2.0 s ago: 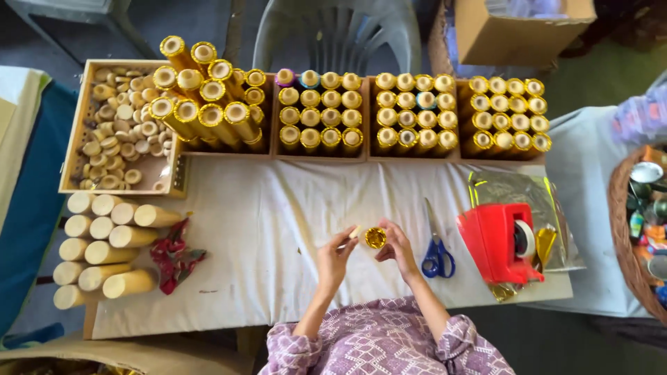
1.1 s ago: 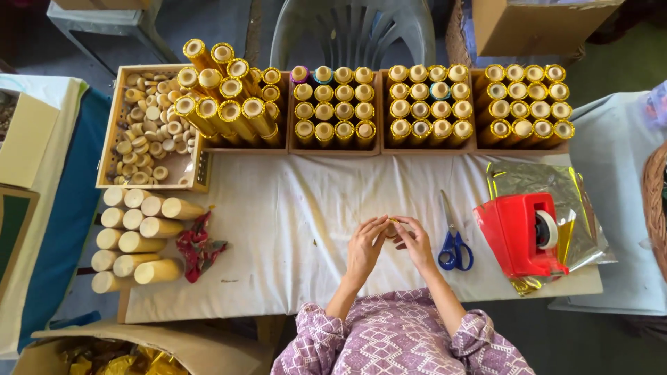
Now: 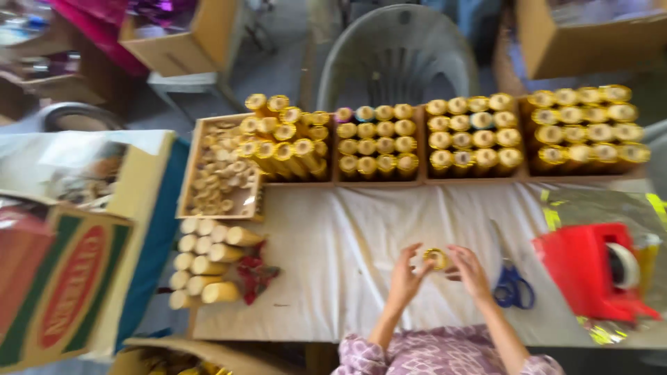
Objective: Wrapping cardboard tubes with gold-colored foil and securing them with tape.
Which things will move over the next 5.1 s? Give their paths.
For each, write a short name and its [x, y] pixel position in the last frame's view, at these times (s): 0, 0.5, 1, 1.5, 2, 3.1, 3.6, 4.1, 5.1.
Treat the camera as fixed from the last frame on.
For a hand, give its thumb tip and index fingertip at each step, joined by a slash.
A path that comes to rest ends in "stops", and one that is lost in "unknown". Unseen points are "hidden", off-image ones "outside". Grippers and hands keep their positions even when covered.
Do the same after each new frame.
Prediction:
gold foil-wrapped tube: [435, 259] [430, 259] [425, 274] [384, 230] [330, 134] [308, 135] [303, 132] stops
red patterned cloth: [255, 273] [255, 273] [255, 273] [255, 273] [255, 273] [255, 273] [255, 273] [255, 273] [418, 254]
left hand: [431, 262]/[419, 242] [427, 268]/[434, 250] [422, 283]/[426, 260] [386, 240]/[388, 217] [332, 140]/[322, 108] [312, 139]/[304, 121] [301, 178]/[304, 166] [312, 286]/[302, 274] [409, 289]/[407, 278]
right hand: [454, 251]/[449, 246] [457, 254]/[453, 252] [454, 259]/[449, 256] [446, 261]/[447, 255] [444, 260]/[442, 252] [445, 257]/[440, 251] [444, 261]/[440, 254] [446, 255]/[442, 250] [414, 285]/[408, 257]

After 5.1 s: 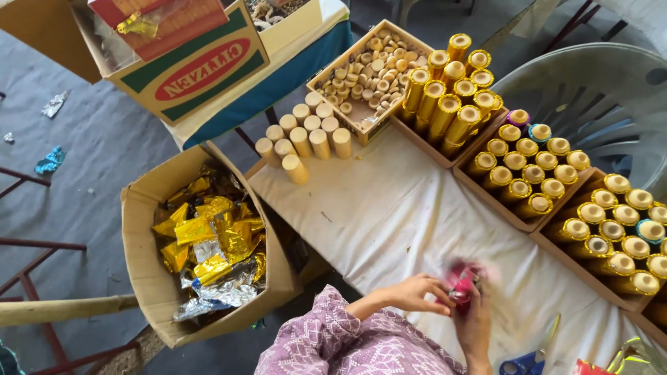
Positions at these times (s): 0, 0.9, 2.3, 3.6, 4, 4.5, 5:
red patterned cloth: [463, 284] [473, 304] [483, 326] [501, 329] [489, 294] [487, 284] [481, 296]
plain cardboard tube: [295, 169] [311, 167] [481, 279] [487, 300] [456, 294] [462, 288] [461, 287]
left hand: [439, 302]/[444, 292] [318, 169]/[305, 156] [475, 295]/[483, 268] [474, 295]/[476, 291] [461, 289]/[470, 292] [461, 286]/[467, 291] [464, 276]/[468, 294]
right hand: [447, 302]/[468, 280] [462, 312]/[478, 295] [488, 328]/[502, 324] [513, 329]/[517, 328] [480, 290]/[501, 282] [489, 277]/[493, 285] [468, 293]/[492, 288]

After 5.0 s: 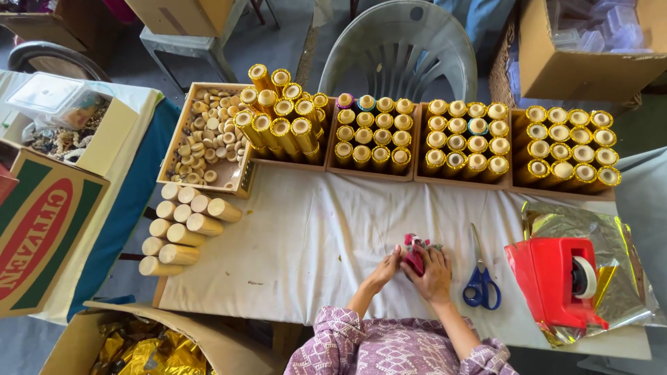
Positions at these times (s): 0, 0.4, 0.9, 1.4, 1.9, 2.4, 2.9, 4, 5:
red patterned cloth: [416, 255] [418, 240] [414, 244] [420, 240] [429, 238] [429, 237] [452, 249] [424, 251] [418, 243]
plain cardboard tube: [402, 256] [405, 252] [403, 252] [403, 251] [410, 254] [411, 253] [419, 253] [404, 263] [404, 261]
left hand: [397, 247]/[412, 256] [402, 250]/[410, 255] [400, 254]/[409, 257] [401, 253]/[407, 261] [401, 249]/[410, 257] [401, 249]/[410, 256] [414, 260]/[417, 257] [414, 269]/[412, 261] [413, 272]/[408, 263]
right hand: [404, 262]/[417, 244] [412, 239]/[424, 236] [401, 251]/[420, 235] [409, 240]/[423, 240] [421, 238]/[431, 237] [416, 242]/[432, 241] [455, 235]/[453, 233] [406, 257]/[416, 240] [402, 249]/[415, 242]

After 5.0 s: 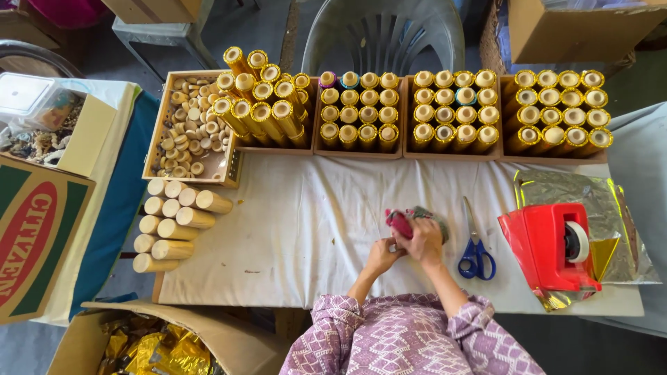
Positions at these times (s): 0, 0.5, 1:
red patterned cloth: [409, 224] [414, 215] [422, 213]
right hand: [392, 231]/[405, 222] [407, 212]/[416, 216] [413, 215]/[426, 215]

